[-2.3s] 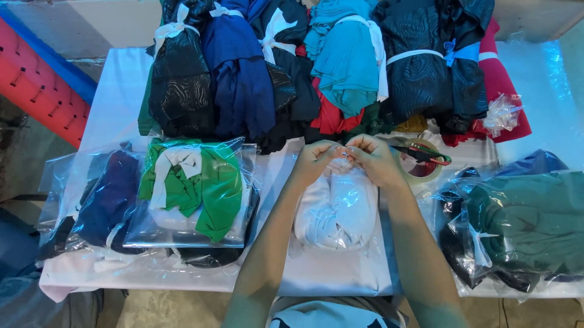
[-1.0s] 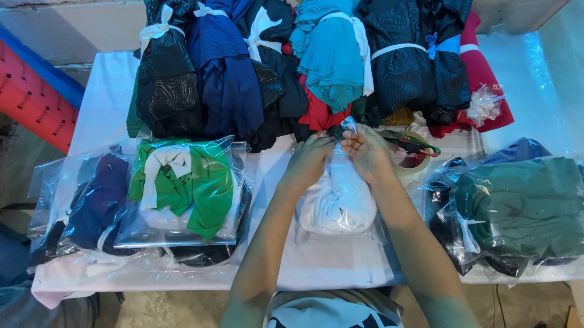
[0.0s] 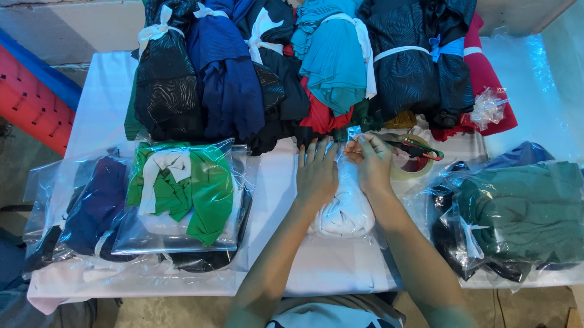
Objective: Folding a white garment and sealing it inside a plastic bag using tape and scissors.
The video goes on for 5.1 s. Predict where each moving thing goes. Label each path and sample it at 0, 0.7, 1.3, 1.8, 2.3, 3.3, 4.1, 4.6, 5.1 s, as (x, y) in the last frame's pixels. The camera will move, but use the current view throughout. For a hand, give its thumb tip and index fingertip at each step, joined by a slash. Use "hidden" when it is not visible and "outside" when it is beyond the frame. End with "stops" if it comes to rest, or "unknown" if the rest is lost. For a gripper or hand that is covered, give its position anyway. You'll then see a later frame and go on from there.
clear plastic bag with white garment: (341, 195) (338, 195) (338, 191) (333, 190) stops
left hand: (332, 161)/(336, 145) (333, 156)/(330, 143) (325, 153)/(329, 152) (314, 150)/(325, 150) (310, 153)/(324, 151) (303, 153)/(325, 151) (320, 155)/(324, 149) stops
right hand: (361, 137)/(354, 136) (362, 136)/(355, 135) (373, 128)/(364, 125) (354, 141)/(343, 139) (346, 154)/(332, 150) (338, 170)/(329, 173) (333, 182)/(328, 174) (332, 163)/(331, 152) (326, 165)/(326, 154)

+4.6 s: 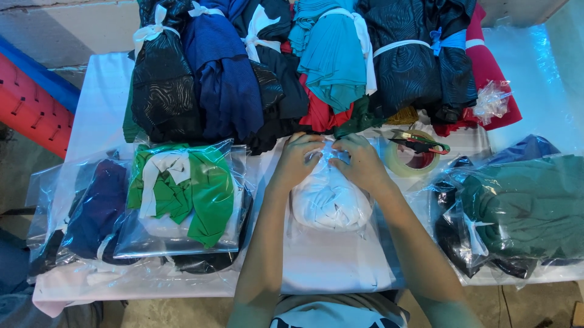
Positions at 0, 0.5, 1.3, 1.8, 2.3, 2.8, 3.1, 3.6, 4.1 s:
clear plastic bag with white garment: (331, 190) (331, 190) (331, 190) (335, 192) (336, 195) (333, 192) (330, 178) (341, 147) (338, 123)
left hand: (319, 153)/(326, 148) (320, 154)/(326, 148) (307, 150)/(326, 145) (343, 167)/(340, 150) (350, 179)/(335, 149) (317, 145)/(321, 140) (310, 119)/(306, 105) (318, 136)/(314, 140) (319, 157)/(310, 143)
right hand: (333, 160)/(331, 149) (327, 162)/(327, 151) (336, 162)/(329, 151) (338, 164)/(342, 140) (347, 145)/(346, 142) (362, 142)/(365, 120) (356, 140)/(357, 134) (381, 124)/(375, 117) (353, 146)/(367, 119)

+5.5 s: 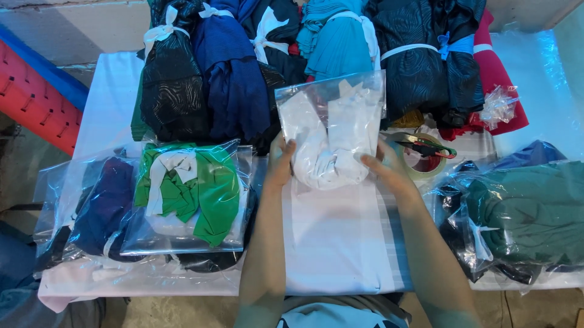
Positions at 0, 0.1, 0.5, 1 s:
clear plastic bag with white garment: (330, 134) (328, 139) (333, 182) (334, 196)
left hand: (292, 136)/(299, 124) (294, 135)/(301, 131) (304, 137)/(305, 135) (313, 143)/(315, 142)
right hand: (362, 157)/(363, 134) (373, 143)/(366, 132) (371, 142)/(365, 141) (364, 142)/(363, 152)

